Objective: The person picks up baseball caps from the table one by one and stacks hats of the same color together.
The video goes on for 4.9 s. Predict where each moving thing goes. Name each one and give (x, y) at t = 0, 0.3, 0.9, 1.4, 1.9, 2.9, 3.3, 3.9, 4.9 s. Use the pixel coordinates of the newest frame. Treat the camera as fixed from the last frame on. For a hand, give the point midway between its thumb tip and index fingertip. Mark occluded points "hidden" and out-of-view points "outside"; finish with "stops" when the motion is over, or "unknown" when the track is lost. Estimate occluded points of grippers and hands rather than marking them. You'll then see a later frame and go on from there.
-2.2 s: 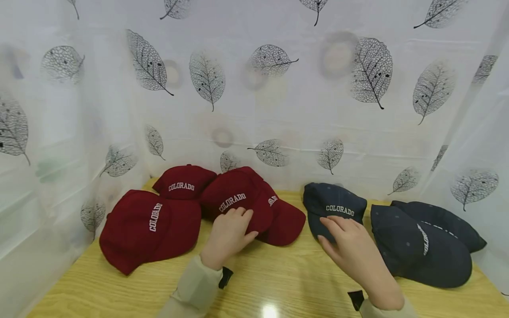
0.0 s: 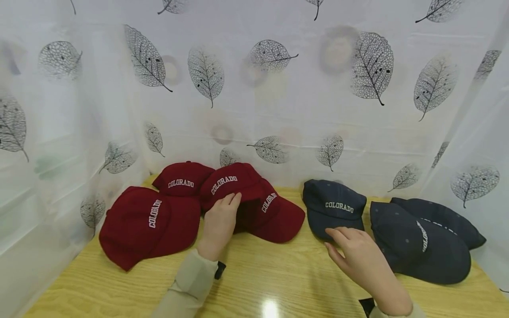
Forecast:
red Colorado baseball cap: (229, 186) (227, 181) (229, 172) (253, 190) (262, 214) (264, 238) (264, 240) (265, 240) (273, 252)
left hand: (237, 200) (228, 193) (220, 188) (234, 206) (265, 233) (273, 291) (262, 245) (235, 205) (245, 204)
right hand: (325, 237) (325, 238) (325, 239) (325, 240) (324, 239) (320, 242) (315, 236) (300, 209) (305, 216)

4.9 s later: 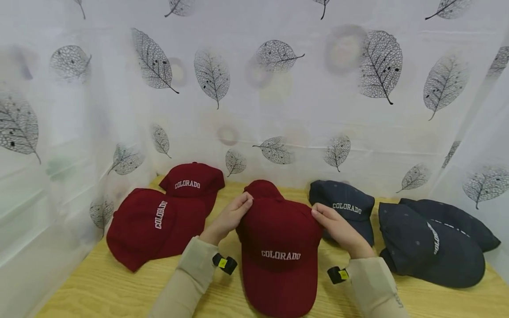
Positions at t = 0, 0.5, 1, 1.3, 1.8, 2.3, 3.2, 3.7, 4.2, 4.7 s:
red Colorado baseball cap: (280, 254) (277, 258) (277, 258) (276, 259) (277, 260) (279, 263) (284, 256) (284, 277) (284, 291) (284, 291)
red Colorado baseball cap: (263, 190) (263, 190) (263, 190) (263, 190) (264, 198) (242, 192) (254, 189) (263, 205) hidden hidden
left hand: (252, 205) (251, 216) (240, 204) (242, 204) (248, 193) (221, 176) (222, 171) (238, 179) (245, 184) (252, 195)
right hand: (312, 218) (306, 224) (306, 226) (305, 226) (305, 227) (306, 227) (313, 217) (312, 218) (313, 213) (313, 207)

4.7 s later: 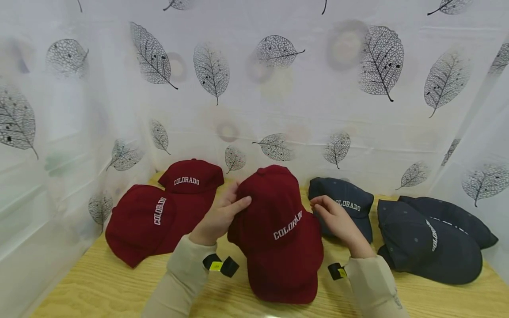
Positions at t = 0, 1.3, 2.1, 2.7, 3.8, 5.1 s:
red Colorado baseball cap: (277, 223) (282, 245) (280, 244) (278, 241) (278, 241) (283, 245)
left hand: (251, 192) (263, 216) (259, 209) (254, 198) (253, 199) (249, 221)
right hand: (313, 204) (311, 199) (313, 198) (315, 202) (317, 214) (323, 228)

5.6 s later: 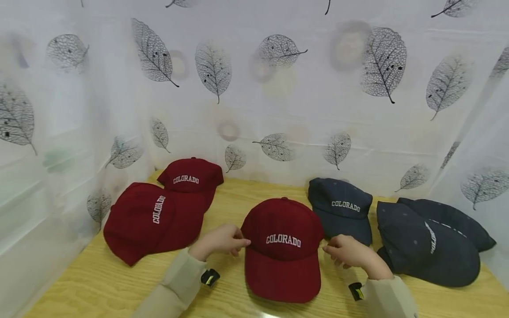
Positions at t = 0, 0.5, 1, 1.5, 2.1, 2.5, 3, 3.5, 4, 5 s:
red Colorado baseball cap: (283, 246) (283, 246) (277, 246) (266, 243) (265, 242) (265, 242) (265, 242) (263, 240) (259, 237) (259, 237)
left hand: (247, 246) (249, 252) (246, 256) (239, 254) (237, 256) (237, 253) (237, 255) (235, 251) (233, 245) (214, 209)
right hand: (326, 254) (321, 263) (307, 261) (295, 262) (293, 253) (293, 251) (294, 255) (293, 253) (288, 249) (288, 249)

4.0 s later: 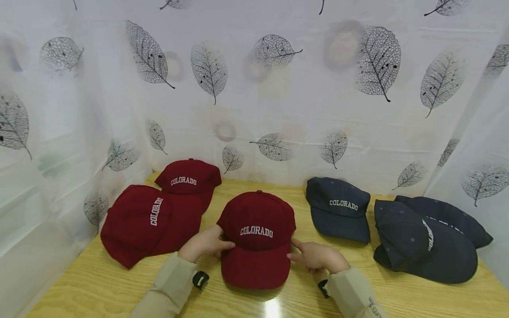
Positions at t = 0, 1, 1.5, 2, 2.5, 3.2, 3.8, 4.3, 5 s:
red Colorado baseball cap: (148, 224) (148, 224) (142, 224) (138, 223) (136, 222) (130, 224) (151, 195) (193, 174) (266, 209)
left hand: (231, 247) (211, 210) (203, 215) (197, 215) (189, 206) (169, 197) (176, 187) (194, 196) (253, 251)
right hand: (286, 249) (286, 249) (286, 249) (286, 249) (286, 249) (286, 249) (292, 245) (295, 228) (315, 188)

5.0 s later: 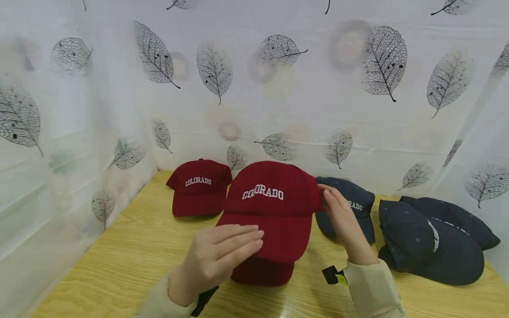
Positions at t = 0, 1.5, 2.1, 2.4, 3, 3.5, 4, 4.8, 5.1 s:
red Colorado baseball cap: (272, 208) (284, 210) (285, 213) (284, 213) (280, 218) (277, 223) (277, 224) (270, 221) (268, 219)
left hand: (259, 249) (275, 254) (259, 241) (250, 224) (239, 208) (240, 207) (240, 205) (236, 204) (231, 201)
right hand: (320, 188) (322, 194) (320, 196) (319, 196) (317, 198) (315, 200) (320, 202) (309, 201) (304, 200)

